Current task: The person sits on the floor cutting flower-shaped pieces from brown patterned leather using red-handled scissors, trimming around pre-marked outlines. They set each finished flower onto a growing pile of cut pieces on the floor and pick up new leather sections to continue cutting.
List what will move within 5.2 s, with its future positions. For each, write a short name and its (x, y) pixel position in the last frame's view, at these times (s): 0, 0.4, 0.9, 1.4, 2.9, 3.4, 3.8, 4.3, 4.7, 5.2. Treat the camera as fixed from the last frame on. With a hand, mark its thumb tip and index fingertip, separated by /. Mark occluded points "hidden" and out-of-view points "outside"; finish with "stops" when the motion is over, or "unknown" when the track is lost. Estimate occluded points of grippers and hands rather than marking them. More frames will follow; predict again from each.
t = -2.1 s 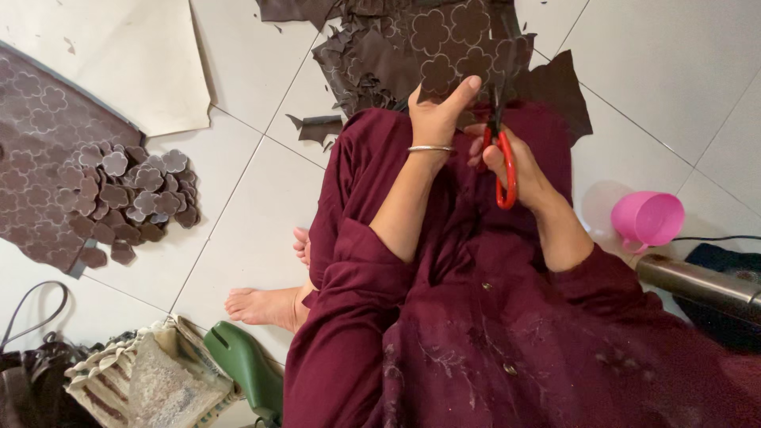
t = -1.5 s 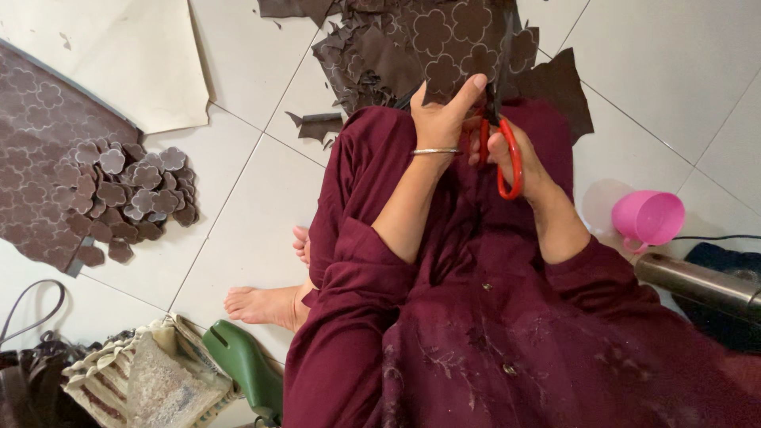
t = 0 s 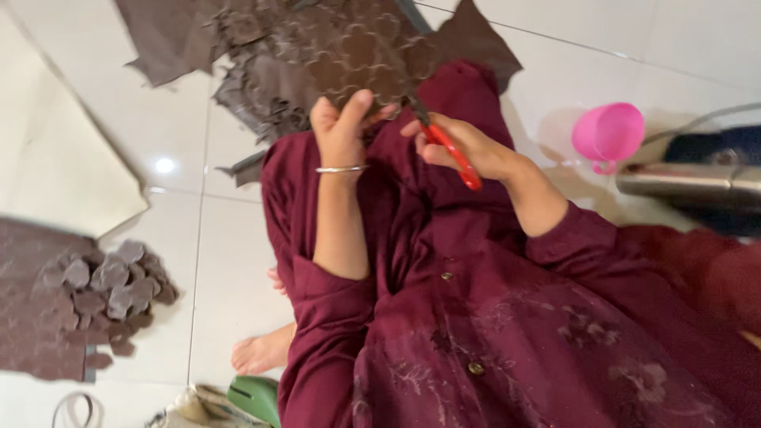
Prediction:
red-handled scissors: (430, 128) (436, 110) (437, 105) (435, 104) (438, 102) (436, 103) (439, 103) (440, 103) (448, 87) (495, 46)
brown leather piece with flower outline: (354, 59) (370, 54) (373, 52) (369, 53) (365, 52) (367, 53) (370, 54) (369, 55) (377, 53) (430, 61)
left hand: (362, 95)/(361, 85) (390, 83)/(384, 74) (397, 80)/(386, 73) (396, 77)/(385, 71) (393, 74)/(382, 71) (391, 74)/(383, 74) (396, 77)/(386, 71) (393, 78)/(385, 75) (363, 77)/(377, 69) (407, 83)/(413, 80)
right hand: (421, 153)/(408, 133) (447, 141)/(416, 131) (457, 132)/(419, 127) (456, 130)/(422, 130) (453, 126)/(438, 138) (464, 120)/(429, 142) (480, 112)/(429, 143) (481, 108)/(438, 148) (460, 105)/(420, 115) (466, 73)/(473, 88)

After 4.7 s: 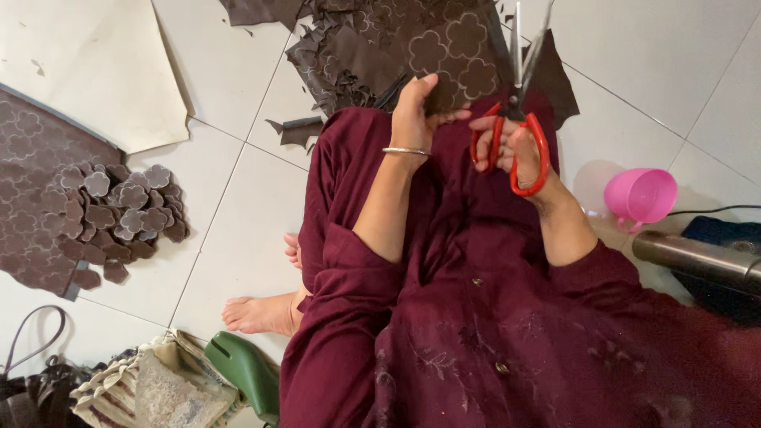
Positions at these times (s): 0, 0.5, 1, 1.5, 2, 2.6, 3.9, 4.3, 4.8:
red-handled scissors: (514, 109) (568, 85) (540, 94) (489, 119) stops
brown leather piece with flower outline: (453, 59) (501, 81) (465, 50) (460, 46) (461, 47) (461, 47) (463, 51) (461, 52) (459, 60)
left hand: (432, 78)/(447, 75) (472, 95)/(478, 95) (461, 77)/(458, 72) (464, 77)/(455, 64) (466, 80)/(456, 63) (466, 80)/(453, 60) (468, 84)/(445, 45) (467, 82)/(441, 35) (471, 93)/(452, 38)
right hand: (524, 128)/(474, 129) (532, 102)/(533, 118) (533, 109)/(505, 109) (487, 143)/(470, 133) (501, 146)/(472, 139) (511, 145)/(487, 145) (520, 137)/(489, 150) stops

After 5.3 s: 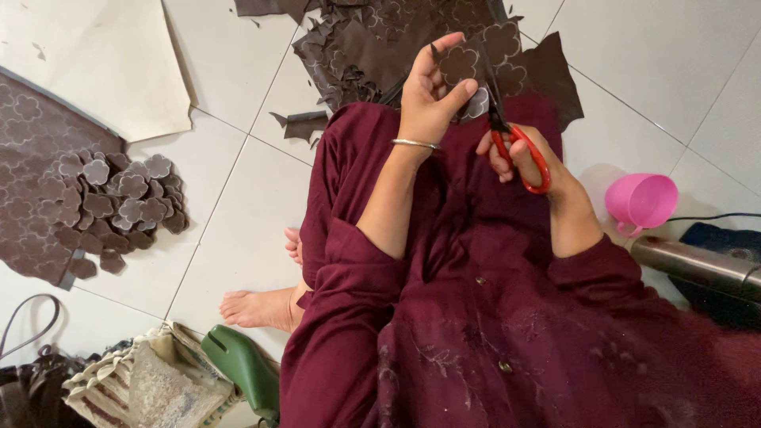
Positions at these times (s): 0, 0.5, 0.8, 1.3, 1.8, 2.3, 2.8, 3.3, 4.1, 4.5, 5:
red-handled scissors: (499, 120) (498, 119) (497, 119) (497, 119) (501, 121) (508, 119) (511, 118) (510, 105) (498, 112) (484, 118) (488, 117)
brown leather piece with flower outline: (461, 67) (461, 67) (460, 67) (461, 68) (461, 71) (462, 76) (464, 75) (465, 84) (451, 54) (448, 63) (454, 66)
left hand: (474, 84)/(458, 36) (475, 86)/(459, 34) (474, 86)/(460, 35) (476, 88)/(463, 35) (474, 89)/(463, 37) (474, 95)/(463, 40) (472, 94)/(464, 39) (468, 84)/(454, 72) (446, 62)/(439, 55) (458, 66)/(447, 55) (467, 68)/(458, 55)
right hand: (525, 143)/(486, 153) (522, 142)/(482, 151) (520, 145)/(483, 153) (519, 145)/(485, 154) (524, 139)/(492, 157) (539, 133)/(503, 160) (539, 130)/(510, 162) (491, 125)/(487, 122) (496, 131)/(472, 124) (482, 141)/(463, 128) (501, 136)/(470, 141)

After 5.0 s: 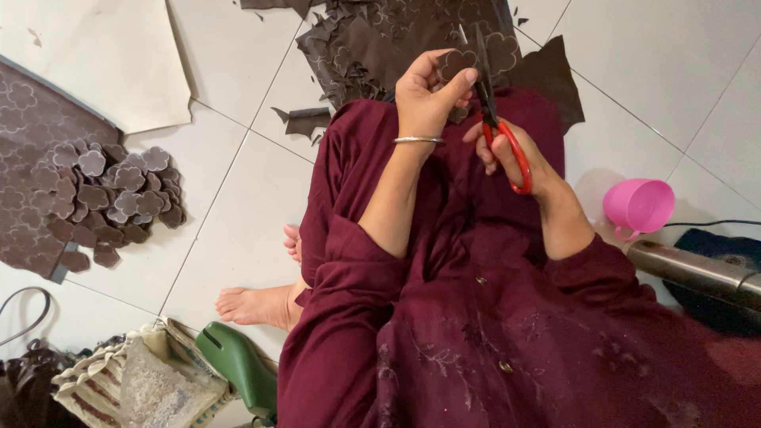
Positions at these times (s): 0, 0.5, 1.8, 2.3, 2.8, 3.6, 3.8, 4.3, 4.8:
brown leather piece with flower outline: (458, 67) (458, 68) (455, 70) (460, 75) (464, 76) (471, 77) (471, 76) stops
left hand: (471, 69)/(462, 55) (470, 71)/(460, 55) (466, 74)/(459, 60) (470, 84)/(466, 76) (468, 74)/(469, 74) (478, 80)/(473, 74) (476, 79)/(470, 71) (472, 76)/(466, 67) (472, 74)/(464, 67)
right hand: (504, 138)/(472, 142) (507, 136)/(478, 151) (506, 134)/(487, 160) (523, 133)/(486, 158) (503, 139)/(477, 128) (519, 135)/(484, 142) (521, 135)/(489, 147) (516, 133)/(487, 149) (513, 133)/(486, 157)

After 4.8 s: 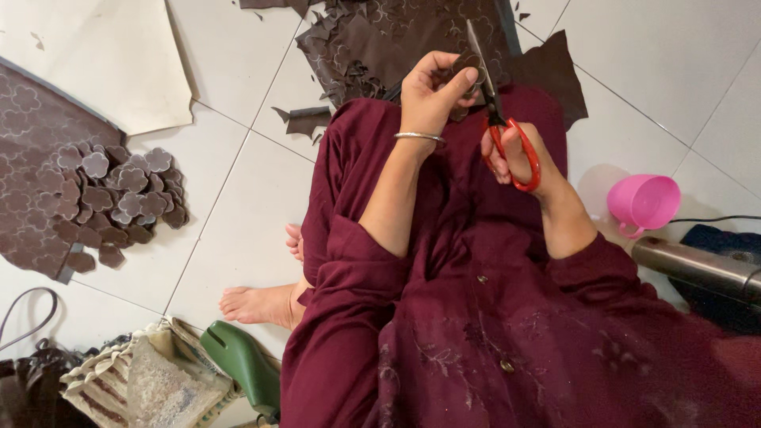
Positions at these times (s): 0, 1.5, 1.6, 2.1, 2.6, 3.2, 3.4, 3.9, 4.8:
red-handled scissors: (496, 115) (505, 118) (505, 118) (513, 115) (511, 116) (499, 121) (503, 121) (511, 115) (524, 98)
brown leather piece with flower outline: (467, 69) (467, 76) (467, 76) (469, 73) (473, 77) (470, 77) (469, 78) (466, 79) (482, 94)
left hand: (473, 71)/(465, 64) (477, 77)/(469, 84) (477, 78)/(468, 83) (476, 84)/(474, 77) (481, 86)/(480, 87) (479, 79)/(473, 88) (478, 82)/(475, 87) (476, 84)/(474, 85) (482, 94)/(476, 89)
right hand: (515, 130)/(488, 155) (519, 142)/(496, 149) (517, 142)/(498, 151) (521, 140)/(489, 132) (516, 143)/(491, 136) (516, 145)/(487, 151) (520, 142)/(493, 154) (519, 136)/(496, 147) (502, 116)/(499, 120)

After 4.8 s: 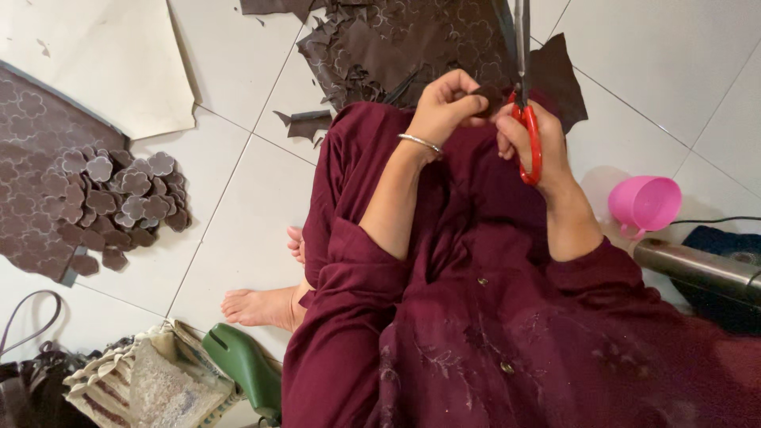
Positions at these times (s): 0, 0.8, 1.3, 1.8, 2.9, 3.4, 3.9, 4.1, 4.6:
red-handled scissors: (523, 100) (500, 116) (499, 119) (498, 121) (511, 124) (517, 124) (539, 98) (549, 91) (547, 86)
brown leather piece with flower outline: (482, 96) (473, 80) (473, 81) (470, 80) (469, 84) (465, 82) (447, 64) (411, 50) (103, 215)
left hand: (482, 97)/(476, 92) (474, 80)/(469, 74) (474, 83)/(473, 72) (477, 80)/(469, 83) (478, 87)/(472, 87) (474, 84)/(471, 81) (434, 60)/(441, 56) (398, 50)/(397, 39) (88, 215)/(100, 228)
right hand: (502, 118)/(499, 122) (500, 137)/(480, 132) (517, 141)/(483, 149) (517, 140)/(474, 146) (531, 148)/(512, 160) (528, 145)/(525, 163) (571, 100)/(504, 128) (581, 84)/(513, 115) (568, 82)/(514, 111)

